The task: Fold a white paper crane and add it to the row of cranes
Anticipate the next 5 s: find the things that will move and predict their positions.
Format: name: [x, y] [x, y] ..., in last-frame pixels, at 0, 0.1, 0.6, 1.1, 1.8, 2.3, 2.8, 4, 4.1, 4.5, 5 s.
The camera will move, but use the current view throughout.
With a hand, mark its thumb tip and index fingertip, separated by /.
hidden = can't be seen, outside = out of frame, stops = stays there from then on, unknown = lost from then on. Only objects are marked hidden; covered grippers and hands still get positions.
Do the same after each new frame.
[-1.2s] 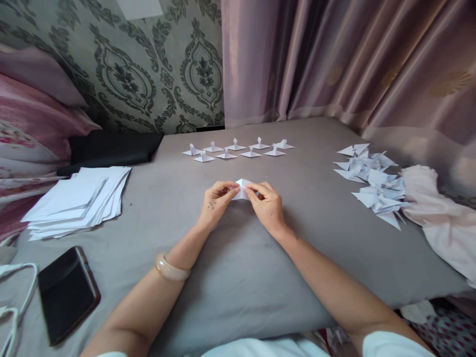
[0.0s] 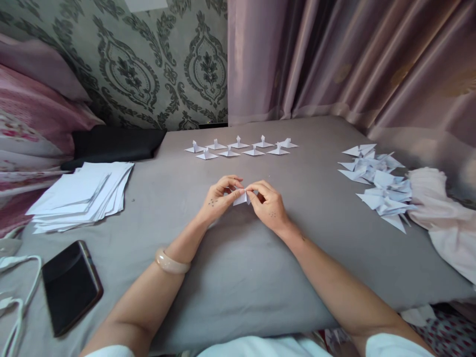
partly folded white paper crane: [242, 196] [242, 197] [240, 201] [244, 206] [245, 200] [250, 199] [250, 202] [250, 202] [251, 202] [246, 186] [247, 190]
left hand: [244, 191]/[243, 189] [244, 192]/[244, 185] [244, 190]/[243, 192] [234, 197]/[242, 190] [241, 192]/[245, 191] [242, 193]/[247, 189] [245, 195]/[250, 194] [248, 193]/[250, 194] [251, 196]/[253, 192] [246, 191]/[246, 187] [245, 192]/[247, 186]
right hand: [249, 192]/[245, 193] [250, 192]/[246, 193] [245, 195]/[248, 196] [257, 195]/[252, 191] [251, 193]/[252, 196] [261, 193]/[258, 193] [253, 198]/[253, 199] [253, 195]/[254, 198] [255, 193]/[255, 197] [254, 186]/[251, 185] [251, 189]/[249, 185]

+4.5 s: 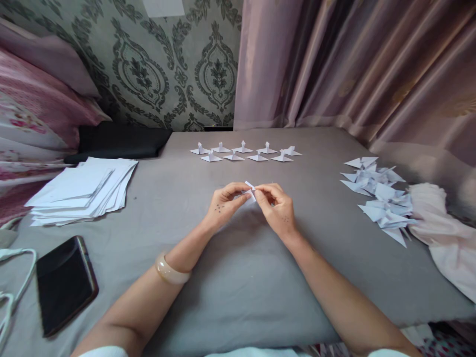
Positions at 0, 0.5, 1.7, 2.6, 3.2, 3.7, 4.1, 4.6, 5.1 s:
partly folded white paper crane: [251, 190] [251, 195] [249, 203] [248, 205] [250, 194] [248, 196] [248, 198] [250, 195] [254, 194]
left hand: [251, 196]/[251, 191] [250, 196]/[252, 190] [248, 195]/[247, 196] [249, 193]/[247, 198] [250, 195]/[244, 190] [247, 192]/[242, 195] [248, 195]/[249, 184] [246, 191]/[244, 192] [257, 202]/[253, 203]
right hand: [259, 192]/[256, 190] [256, 194]/[254, 190] [251, 199]/[254, 201] [251, 199]/[255, 203] [258, 192]/[265, 186] [254, 194]/[262, 188] [253, 195]/[258, 188] [245, 199]/[249, 188] [254, 195]/[255, 192]

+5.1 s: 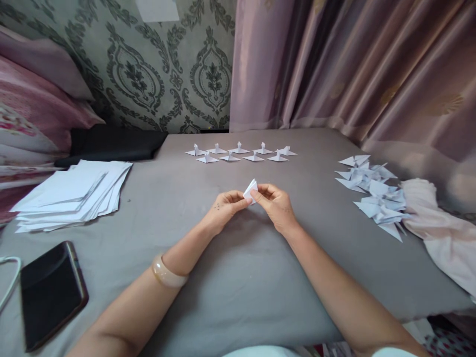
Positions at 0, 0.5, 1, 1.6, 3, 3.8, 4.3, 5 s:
partly folded white paper crane: [251, 192] [251, 189] [250, 189] [249, 190] [244, 204] [244, 205] [246, 203] [253, 200]
left hand: [254, 200]/[251, 202] [249, 194]/[247, 191] [248, 195]/[247, 194] [249, 194]/[247, 194] [247, 193]/[249, 195] [248, 197]/[244, 194] [250, 197]/[247, 201] [257, 206]/[252, 206]

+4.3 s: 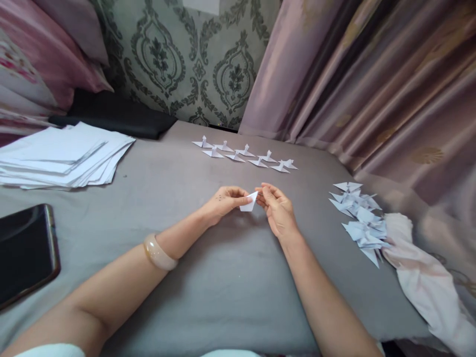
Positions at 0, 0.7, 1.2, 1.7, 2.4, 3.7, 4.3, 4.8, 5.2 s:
partly folded white paper crane: [249, 202] [256, 201] [249, 198] [239, 207] [248, 198] [242, 206] stops
left hand: [255, 198]/[250, 201] [259, 208]/[252, 207] [251, 196]/[246, 203] [248, 204]/[239, 204] [253, 205]/[247, 204] [238, 208]/[242, 202] [238, 199]/[240, 202] stops
right hand: [264, 188]/[263, 187] [263, 191]/[258, 196] [249, 198]/[247, 201] [236, 207]/[239, 210] [247, 199]/[246, 206] [251, 211]/[244, 201] [250, 204]/[246, 203] [250, 201]/[247, 203] [250, 200]/[249, 204]

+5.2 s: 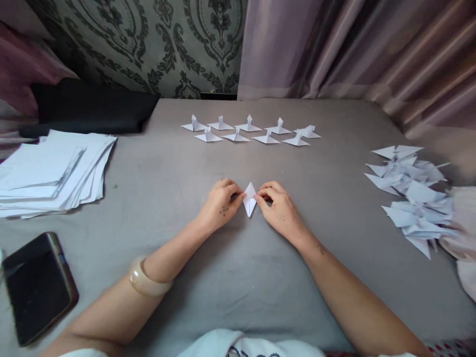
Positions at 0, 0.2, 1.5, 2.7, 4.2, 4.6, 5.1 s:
partly folded white paper crane: [250, 199] [249, 199] [250, 198] [260, 203] [244, 203] stops
left hand: [244, 195]/[243, 199] [244, 194]/[242, 198] [239, 205]/[249, 202] [246, 201]/[255, 197] [234, 209]/[242, 199] [238, 203]/[239, 202] [236, 199]/[237, 202]
right hand: [257, 196]/[257, 200] [257, 196]/[257, 200] [268, 205]/[252, 198] [267, 206]/[253, 197] [254, 211]/[246, 200] [252, 204]/[247, 200] [251, 200]/[248, 201]

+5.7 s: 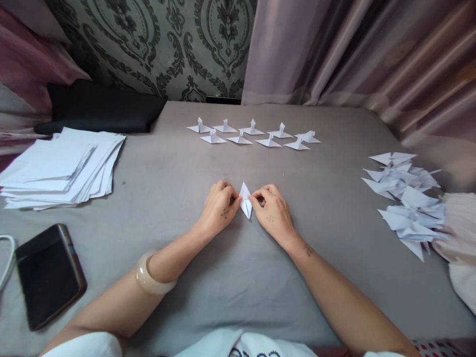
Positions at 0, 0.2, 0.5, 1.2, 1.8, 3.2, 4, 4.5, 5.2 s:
partly folded white paper crane: [245, 200] [245, 199] [247, 201] [245, 201] [247, 200] [249, 198] [249, 204] [249, 208] [248, 212]
left hand: [239, 198]/[236, 200] [239, 198]/[240, 195] [242, 206]/[248, 205] [238, 210]/[243, 208] [246, 200]/[239, 198] [246, 203]/[246, 197] [250, 210]/[246, 207] [251, 213]/[246, 211] [250, 215]/[244, 211]
right hand: [252, 197]/[252, 200] [252, 197]/[253, 198] [253, 202]/[245, 199] [260, 211]/[248, 204] [251, 203]/[255, 192] [255, 202]/[254, 199] [249, 206]/[250, 202] [250, 209]/[250, 206] [249, 216]/[248, 212]

